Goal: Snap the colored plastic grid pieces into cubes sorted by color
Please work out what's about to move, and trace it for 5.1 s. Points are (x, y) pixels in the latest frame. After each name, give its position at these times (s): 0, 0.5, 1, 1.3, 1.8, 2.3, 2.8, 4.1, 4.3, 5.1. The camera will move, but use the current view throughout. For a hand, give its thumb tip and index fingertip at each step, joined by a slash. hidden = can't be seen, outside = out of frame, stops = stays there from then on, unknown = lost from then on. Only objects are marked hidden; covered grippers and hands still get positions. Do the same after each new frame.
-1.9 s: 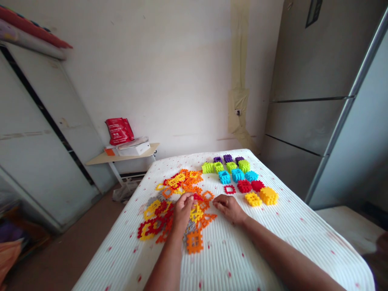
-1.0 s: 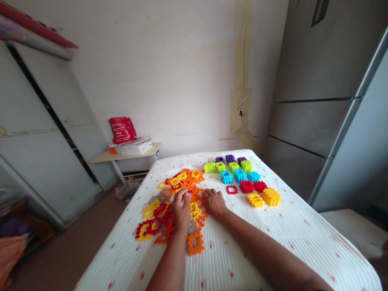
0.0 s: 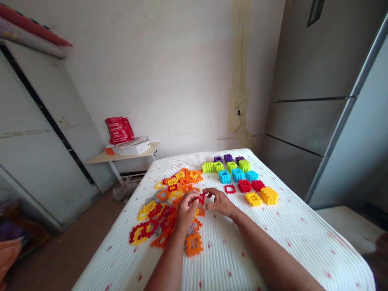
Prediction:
red triangle piece: (202, 198) (214, 193) stops
red square grid piece: hidden hidden hidden hidden (147, 228) (157, 214) (163, 197) (239, 180) (247, 178) (254, 180)
left hand: (197, 200)/(199, 197) (194, 198)/(193, 191) (194, 198)/(195, 192) (194, 199)/(196, 194) (157, 206)/(156, 205) (161, 208)/(157, 209) (166, 202)/(161, 193) (191, 206)/(187, 190) (191, 206)/(188, 190) (174, 201)/(176, 193)
right hand: (203, 207)/(202, 192) (213, 195)/(218, 191) (218, 194)/(217, 194) (218, 192)/(216, 195) (215, 192)/(214, 193) (214, 193)/(213, 195) (213, 193)/(211, 194) (237, 184)/(232, 181) (250, 182)/(245, 178) (251, 184)/(246, 182)

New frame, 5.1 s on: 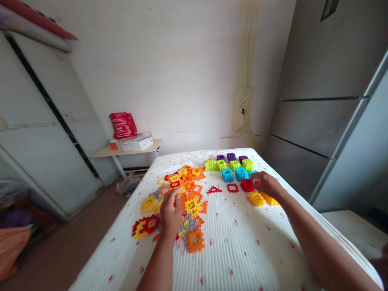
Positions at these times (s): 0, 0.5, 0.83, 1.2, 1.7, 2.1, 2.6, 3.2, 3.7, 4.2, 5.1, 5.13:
red square frame piece: hidden hidden hidden (173, 180) (201, 192) (206, 195) (210, 191) (230, 186) stops
left hand: (176, 198)/(179, 189) (166, 194)/(169, 191) (173, 187)/(175, 186) (172, 183)/(173, 184) (196, 194)/(196, 192) (201, 196)/(200, 194) (202, 195)/(200, 192) (199, 196)/(199, 194) (198, 196)/(199, 194) (169, 176)/(172, 174) stops
right hand: (254, 183)/(249, 181) (219, 205)/(220, 211) (217, 210)/(220, 216) (216, 211)/(218, 214) (217, 202)/(215, 197) (206, 203)/(209, 191) (212, 197)/(215, 191) (232, 190)/(233, 190) (233, 190)/(233, 191) (223, 192)/(224, 193) (221, 196)/(219, 197) (221, 196)/(218, 197)

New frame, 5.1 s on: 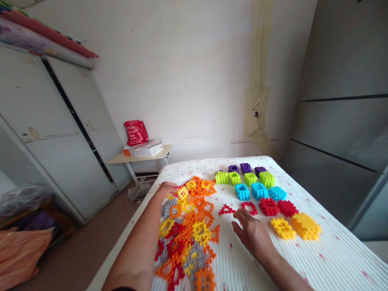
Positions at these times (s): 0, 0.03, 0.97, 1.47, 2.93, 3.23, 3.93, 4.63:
red square frame piece: (178, 190) (179, 190) (187, 185) hidden (189, 205) stops
red square frame piece: hidden hidden hidden hidden hidden hidden (194, 181) (183, 188)
left hand: (179, 188)/(178, 188) (179, 190)/(178, 190) (189, 184)/(187, 183) unknown

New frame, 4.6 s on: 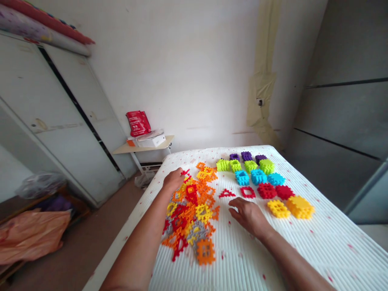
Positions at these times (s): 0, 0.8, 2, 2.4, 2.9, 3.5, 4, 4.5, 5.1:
red square frame piece: (186, 175) (202, 207) (232, 217) (232, 216) (245, 193) (246, 193) (245, 197) stops
red square frame piece: hidden (196, 205) (198, 204) (198, 204) (198, 204) (200, 204) (203, 206) (202, 204) (211, 209)
left hand: (185, 177)/(184, 177) (198, 204)/(198, 200) (197, 202)/(197, 196) (198, 202)/(197, 197) (198, 203)/(197, 197) (199, 203)/(198, 194) (198, 201)/(200, 198) (197, 201)/(195, 199) (206, 206)/(201, 208)
right hand: (232, 209)/(229, 208) (211, 219)/(211, 200) (236, 212)/(242, 210) (234, 218)/(239, 213) (247, 195)/(250, 194) (248, 195)/(251, 194) (217, 212)/(217, 209) (214, 215)/(212, 207) (213, 216)/(213, 208)

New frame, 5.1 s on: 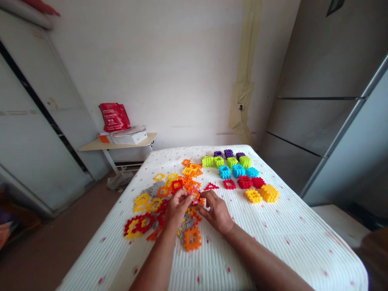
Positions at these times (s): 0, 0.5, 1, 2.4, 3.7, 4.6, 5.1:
red square frame piece: (198, 198) (222, 179) (228, 183) stops
red triangle piece: hidden hidden hidden hidden hidden (171, 194) (187, 192)
left hand: (193, 196)/(188, 199) (191, 193)/(188, 190) (190, 193)/(188, 190) (183, 200)/(180, 194) (176, 198)/(178, 198) (171, 193)/(174, 190) (181, 195)/(183, 193)
right hand: (199, 205)/(200, 198) (223, 186)/(224, 183) (230, 186)/(232, 186) (215, 193)/(215, 197) (214, 194)/(214, 198) (211, 195)/(209, 196) (194, 194)/(189, 190)

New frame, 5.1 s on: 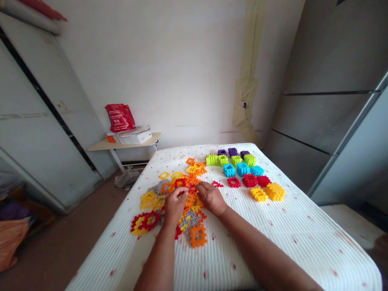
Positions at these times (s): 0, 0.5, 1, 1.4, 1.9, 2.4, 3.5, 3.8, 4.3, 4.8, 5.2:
red square frame piece: (180, 183) (180, 183) (180, 183) (180, 183) (180, 183) (180, 183) (181, 181) (195, 187) (198, 193) (196, 193) (195, 191)
red triangle piece: (192, 190) (209, 181) (214, 184) stops
left hand: (186, 193)/(188, 191) (183, 192)/(185, 190) (183, 193)/(187, 191) (184, 193)/(187, 191) (184, 193)/(187, 191) (182, 194)/(186, 192) (171, 192)/(173, 184) (183, 190)/(184, 183) (192, 194)/(191, 185) (192, 194)/(189, 191) (190, 193)/(186, 194)
right hand: (199, 192)/(193, 188) (213, 182)/(210, 181) (223, 184)/(220, 186) (222, 184)/(219, 186) (223, 184)/(219, 185) (223, 184)/(219, 184) (184, 185)/(184, 180) (203, 184)/(202, 190) (204, 184)/(204, 194) (206, 188)/(206, 188) (201, 200)/(202, 193)

